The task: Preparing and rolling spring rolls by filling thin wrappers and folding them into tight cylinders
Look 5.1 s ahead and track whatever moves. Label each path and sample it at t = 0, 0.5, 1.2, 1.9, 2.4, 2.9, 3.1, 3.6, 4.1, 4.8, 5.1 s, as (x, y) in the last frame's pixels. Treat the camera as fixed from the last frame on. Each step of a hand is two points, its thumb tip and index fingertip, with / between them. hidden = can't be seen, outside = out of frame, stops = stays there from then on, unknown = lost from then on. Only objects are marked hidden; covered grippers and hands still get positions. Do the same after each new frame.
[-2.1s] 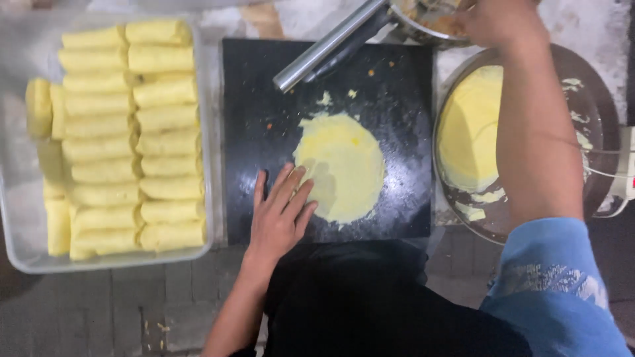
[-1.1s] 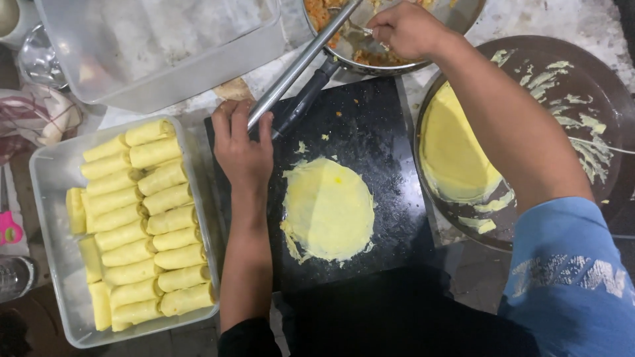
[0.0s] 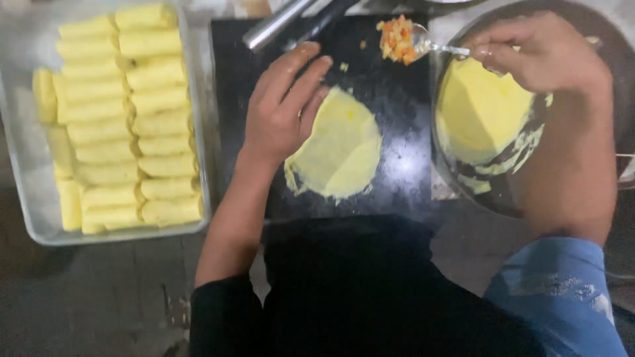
thin yellow spring roll wrapper: (335, 145) (335, 145) (335, 145) (335, 145) (335, 145) (335, 145) (335, 145) (334, 142) (333, 133) (334, 134) (335, 125)
metal spoon: (429, 45) (358, 164) (360, 159) (385, 171) (401, 142) hidden hidden hidden hidden hidden hidden
spoonful of orange vegetable filling: (398, 40) (341, 169) (344, 170) (336, 171) (339, 170) (335, 168) (335, 168) (335, 168) (329, 168) (331, 168) hidden
left hand: (327, 90)/(328, 66) (327, 177)/(338, 168) (324, 177)/(338, 164) (329, 184)/(323, 173) (337, 182)/(331, 165) (325, 178)/(322, 158) (307, 179)/(307, 158) (328, 188)/(322, 185) (326, 182)/(321, 183) (325, 176)/(322, 179) (327, 152)/(322, 151)
right hand: (475, 53)/(472, 57) (393, 169)/(388, 168) (399, 175)/(394, 178) (431, 185)/(423, 189) (455, 158)/(439, 159) (503, 158)/(497, 150) (445, 175)/(444, 162) (343, 199)/(345, 184) (345, 174)/(352, 170) (342, 184)/(347, 172) (346, 155)/(347, 148)

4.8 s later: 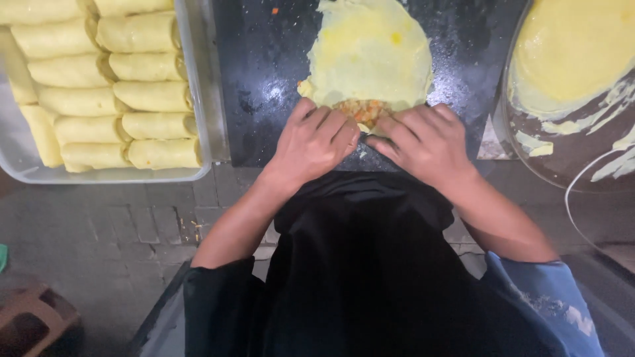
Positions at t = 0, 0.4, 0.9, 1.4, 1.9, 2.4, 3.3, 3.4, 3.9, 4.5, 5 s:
thin yellow spring roll wrapper: (370, 63) (373, 51) (372, 49) (372, 54) (368, 53) (365, 53) (358, 46) (355, 47) (357, 48) (365, 43) (365, 46)
left hand: (354, 125)/(348, 127) (361, 92)/(354, 90) (365, 106)/(357, 80) (332, 109)/(321, 78) (320, 103)/(322, 98) (311, 117)/(303, 109) (346, 108)/(359, 101) (348, 115)/(361, 111) (353, 120)/(360, 119) (346, 106)/(363, 97) (357, 73)/(373, 61)
right hand: (373, 134)/(382, 120) (383, 96)/(385, 86) (386, 86)/(380, 70) (405, 112)/(414, 69) (415, 89)/(419, 81) (414, 95)/(415, 90) (382, 108)/(377, 103) (376, 118)/(376, 108) (370, 111)/(331, 87) (370, 104)/(344, 65) (364, 74)/(366, 8)

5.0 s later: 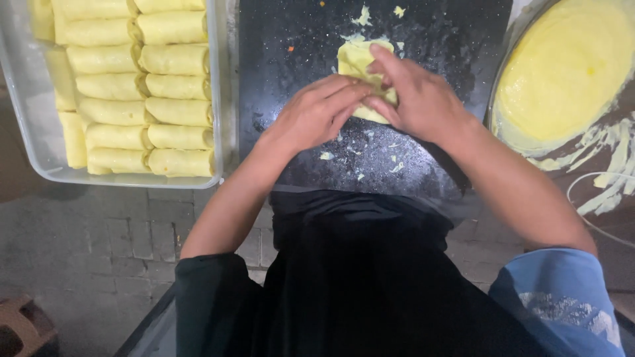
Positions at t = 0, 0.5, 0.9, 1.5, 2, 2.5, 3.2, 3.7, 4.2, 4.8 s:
thin yellow spring roll wrapper: (367, 82) (368, 82) (364, 81) (366, 71) (364, 65) (364, 60) (363, 56) (365, 57) (365, 97) (364, 86)
left hand: (359, 103)/(374, 93) (358, 93)/(343, 86) (361, 120)/(360, 96) (362, 80)/(356, 71) (358, 94)/(361, 71) (360, 66)/(354, 53) (354, 75)/(353, 53) (351, 69)/(354, 53) (355, 113)/(349, 96) (361, 109)/(368, 68)
right hand: (365, 105)/(369, 52) (377, 126)/(390, 97) (380, 105)/(379, 94) (375, 100)/(380, 69) (373, 83)/(368, 65) (369, 82)/(370, 60) (383, 58)/(378, 41) (379, 68)/(383, 46) (383, 107)/(382, 91) (377, 101)/(376, 72)

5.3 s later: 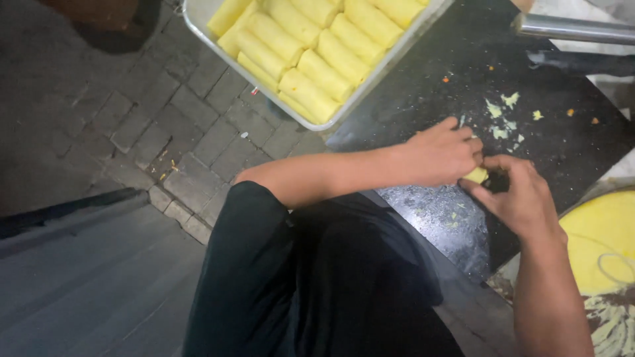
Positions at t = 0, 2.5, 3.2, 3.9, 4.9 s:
thin yellow spring roll wrapper: (475, 173) hidden outside stops
thin yellow spring roll wrapper: hidden outside (616, 247) (621, 248) outside
right hand: (469, 190)/(488, 164) (630, 262)/outside outside outside outside

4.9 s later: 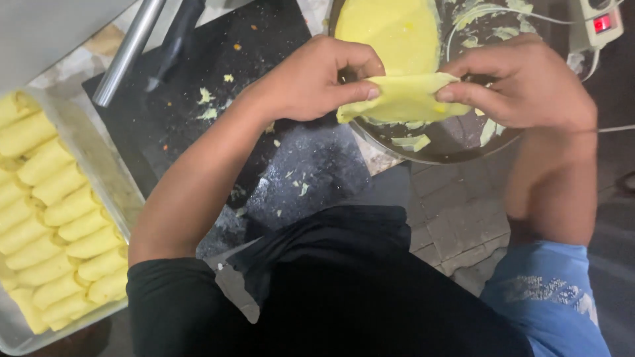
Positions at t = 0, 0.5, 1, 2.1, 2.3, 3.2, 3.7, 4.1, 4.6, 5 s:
thin yellow spring roll wrapper: (405, 97) (263, 170) (248, 154) (241, 149) (238, 149) (247, 150) stops
left hand: (376, 92)/(378, 88) (222, 186)/(219, 177) (214, 123)/(192, 102) (282, 171)/(281, 171) (287, 172)/(283, 171) (265, 205)/(250, 191) (232, 200)/(220, 191) (228, 204)/(218, 196) (238, 173)/(220, 154) (232, 120)/(185, 85)
right hand: (440, 98)/(438, 89) (303, 153)/(302, 143) (253, 108)/(245, 91) (276, 143)/(281, 136) (279, 142)/(279, 129) unknown

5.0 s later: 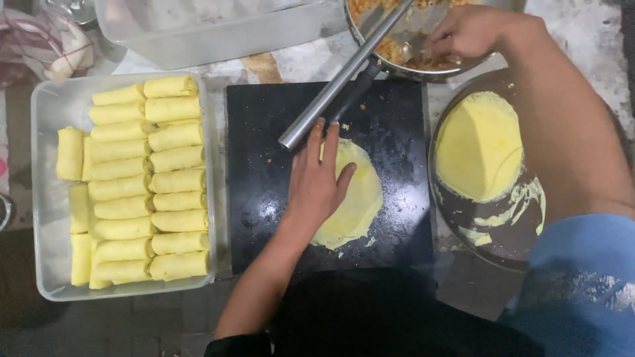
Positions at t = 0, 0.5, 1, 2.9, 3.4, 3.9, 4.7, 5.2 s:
metal spoon: (419, 50) (429, 70) (358, 203) hidden hidden hidden hidden hidden
spoonful of orange vegetable filling: (393, 50) (405, 63) (341, 211) (339, 213) (341, 220) (336, 220) stops
left hand: (353, 164)/(335, 126) (331, 165)/(320, 134) (330, 225)/(337, 218) (342, 228)/(339, 219) (337, 225)/(334, 216) (332, 229)/(324, 214) (328, 229)/(322, 210) (329, 235)/(327, 215)
right hand: (429, 50)/(429, 56) (456, 76)/(450, 82) (379, 208)/(407, 207) unknown

